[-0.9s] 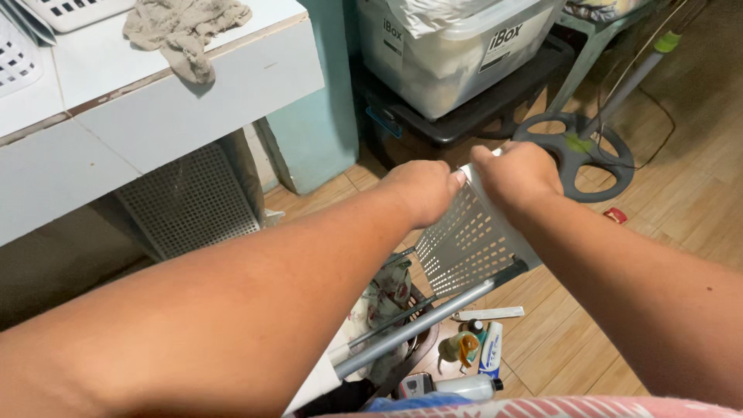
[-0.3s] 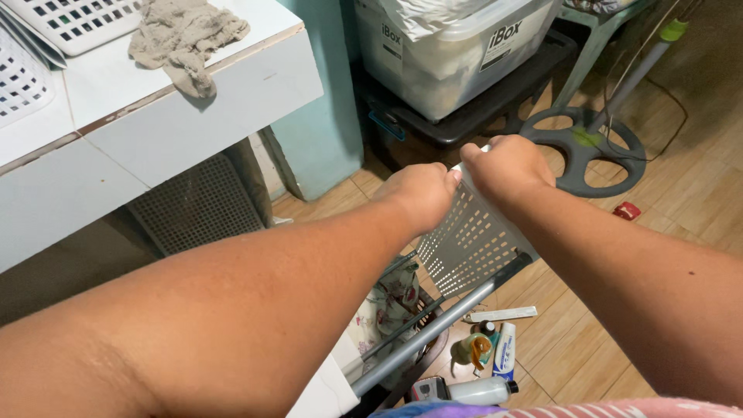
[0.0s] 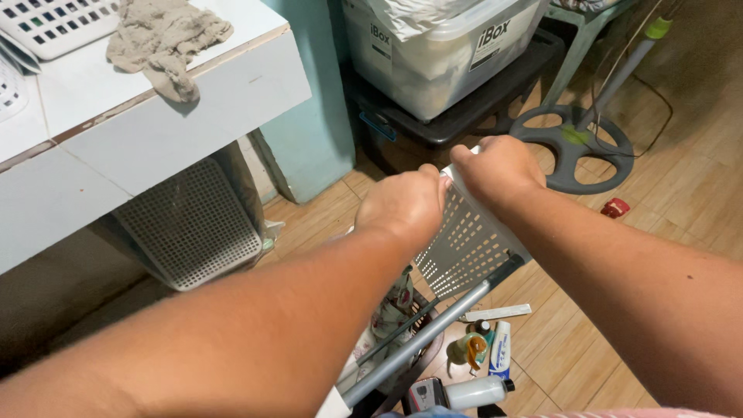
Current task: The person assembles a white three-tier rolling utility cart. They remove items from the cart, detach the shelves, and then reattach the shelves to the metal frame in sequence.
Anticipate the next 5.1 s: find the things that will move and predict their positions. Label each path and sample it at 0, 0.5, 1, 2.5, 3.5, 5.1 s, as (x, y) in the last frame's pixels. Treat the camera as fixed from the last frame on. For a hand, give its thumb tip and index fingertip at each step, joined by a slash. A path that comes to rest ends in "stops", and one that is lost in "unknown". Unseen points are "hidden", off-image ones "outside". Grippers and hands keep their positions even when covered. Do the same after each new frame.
white three-tier utility cart: (435, 290) (427, 300) (426, 288) (375, 206) (315, 302) outside
left hand: (443, 183)/(429, 189) (450, 185)/(438, 193) (450, 189)/(444, 206) outside outside unknown
right hand: (460, 153)/(477, 159) (459, 156)/(473, 163) (444, 194)/(472, 119) outside (347, 66)/outside unknown

